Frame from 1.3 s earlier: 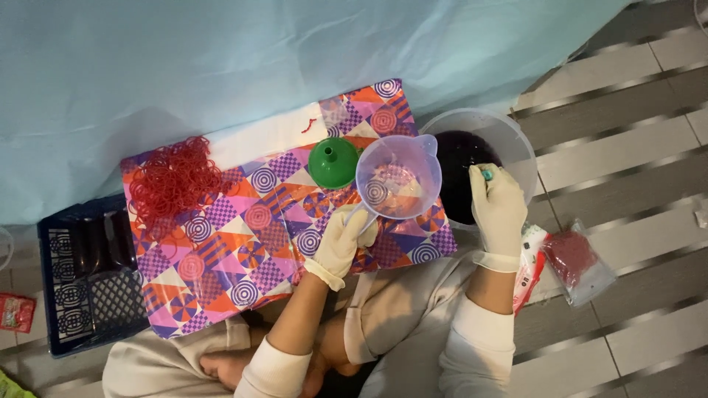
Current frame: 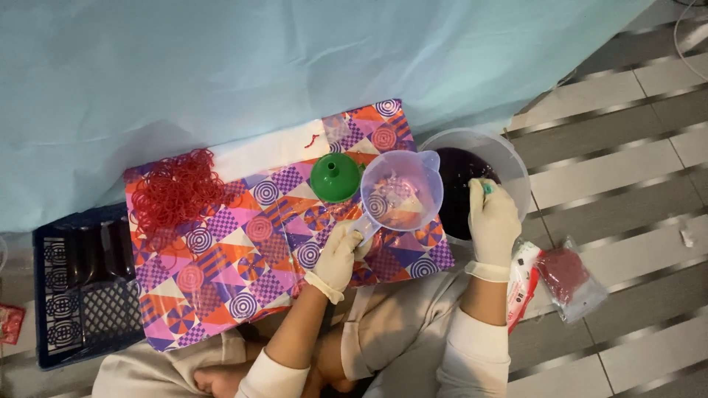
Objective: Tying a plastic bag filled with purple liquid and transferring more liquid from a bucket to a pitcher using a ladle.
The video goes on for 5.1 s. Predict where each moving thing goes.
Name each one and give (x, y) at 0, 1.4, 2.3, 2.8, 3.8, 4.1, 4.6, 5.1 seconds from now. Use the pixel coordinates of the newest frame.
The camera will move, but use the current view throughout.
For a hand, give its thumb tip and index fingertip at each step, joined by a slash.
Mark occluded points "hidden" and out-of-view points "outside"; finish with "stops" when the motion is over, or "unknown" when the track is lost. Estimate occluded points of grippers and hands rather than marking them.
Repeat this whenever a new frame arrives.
teal plastic ladle: (487, 189) (509, 192) (531, 256) (427, 313) (415, 297) (415, 300) (410, 309) (415, 300)
translucent purple pitcher: (400, 191) (398, 194) (363, 222) (361, 240) stops
left hand: (360, 234)/(363, 232) (357, 235)/(358, 236) (317, 257)/(325, 266) (312, 262)/(319, 263) (309, 260)/(315, 269) (309, 265)/(316, 270) (308, 264)/(321, 262) (309, 262)/(317, 266)
right hand: (474, 184)/(472, 188) (567, 192)/(543, 189) (652, 292)/(630, 279) (527, 368)/(519, 346) (502, 355)/(497, 343) (501, 356)/(498, 349) (508, 382)/(500, 364) (518, 379)/(506, 358)

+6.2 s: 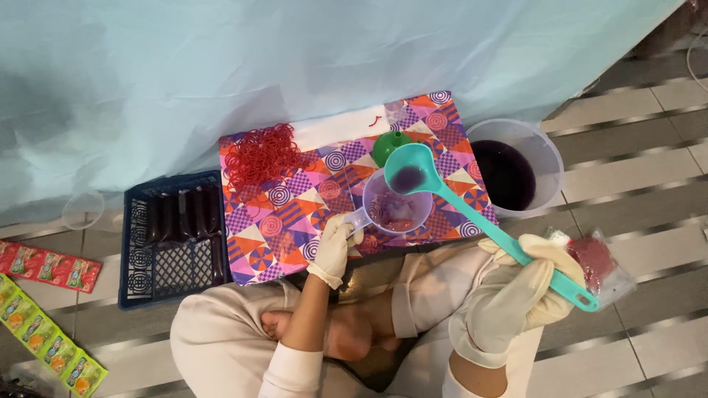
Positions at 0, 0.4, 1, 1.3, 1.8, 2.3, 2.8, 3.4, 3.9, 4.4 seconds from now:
teal plastic ladle: (470, 213) (468, 212) (471, 214) (504, 202) (543, 190) (522, 193) (517, 193) (515, 192) (517, 192) (576, 163)
translucent purple pitcher: (397, 203) (395, 203) (395, 202) (395, 201) (389, 202) (393, 198) (451, 163) (451, 170) (447, 174) (446, 176)
left hand: (351, 228)/(360, 228) (350, 228)/(359, 229) (349, 228)/(359, 230) (349, 229)/(359, 231) (346, 225)/(351, 228) (350, 224)/(351, 226) (406, 192)/(414, 202) (411, 202)/(419, 211) (405, 203)/(412, 209) (402, 207)/(412, 203)
right hand: (548, 262)/(539, 248) (549, 262)/(537, 246) (548, 267)/(536, 252) (595, 241)/(588, 231) (572, 200)/(574, 199) (542, 202)/(534, 197) (540, 205)/(531, 202) (538, 201)/(527, 199) (551, 201)/(543, 201) (635, 187)/(632, 180)

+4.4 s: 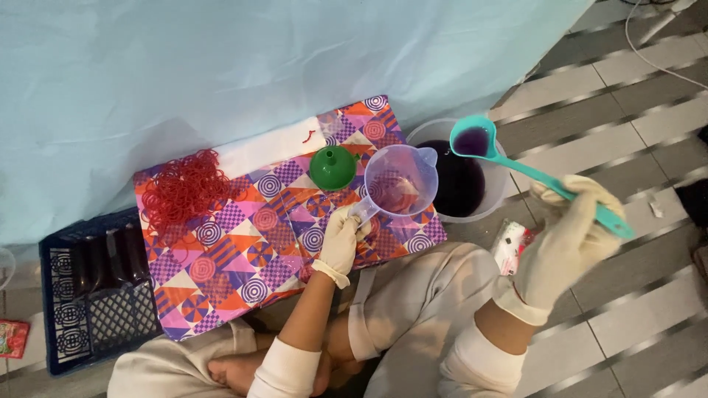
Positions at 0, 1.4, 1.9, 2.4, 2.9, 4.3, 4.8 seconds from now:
teal plastic ladle: (520, 168) (489, 201) (492, 206) (493, 202) (494, 202) hidden hidden
left hand: (357, 219)/(367, 213) (360, 221)/(368, 230) stops
right hand: (581, 191)/(577, 184) (579, 248)/(548, 245) (587, 267)/(574, 261) (586, 264)/(570, 249) (585, 266)/(570, 252) unknown

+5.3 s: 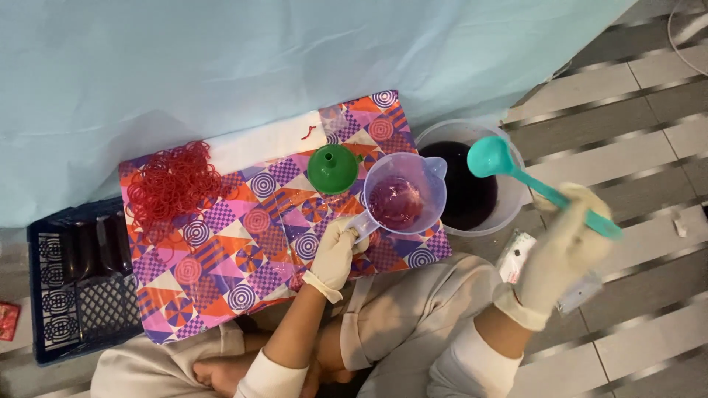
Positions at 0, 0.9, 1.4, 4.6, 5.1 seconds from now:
teal plastic ladle: (529, 181) (499, 182) (494, 186) hidden hidden
right hand: (580, 202)/(568, 190) (531, 180)/(516, 184) (543, 181)/(524, 184) unknown

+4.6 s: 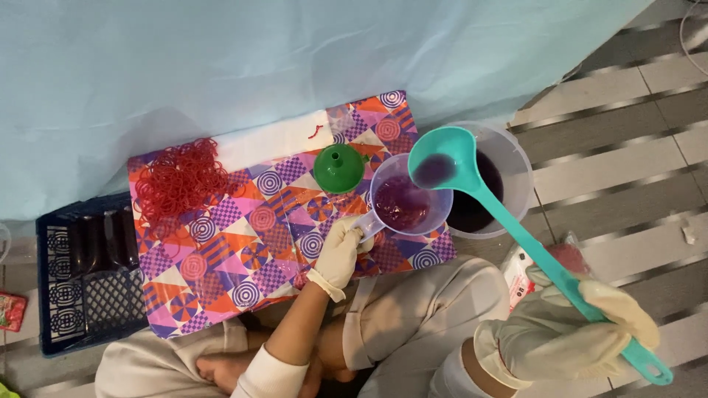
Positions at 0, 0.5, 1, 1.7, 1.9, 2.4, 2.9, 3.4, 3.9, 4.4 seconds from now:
teal plastic ladle: hidden hidden (520, 227) (544, 198) (541, 185) (507, 183) (498, 186) (526, 193) (565, 213) (505, 234)

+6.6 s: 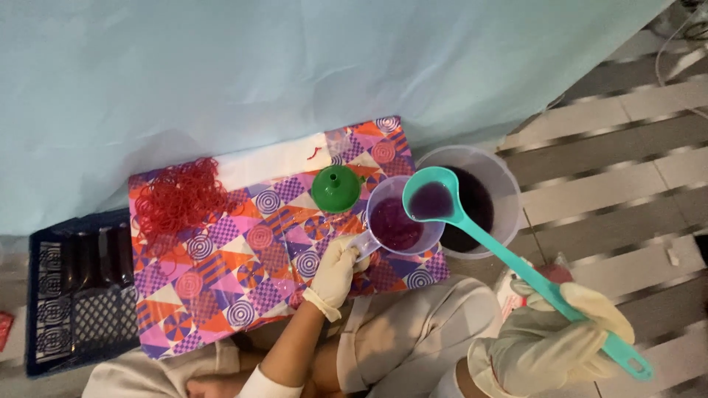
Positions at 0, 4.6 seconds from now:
teal plastic ladle: (501, 253) (474, 247)
right hand: outside/(577, 372) outside/(545, 345)

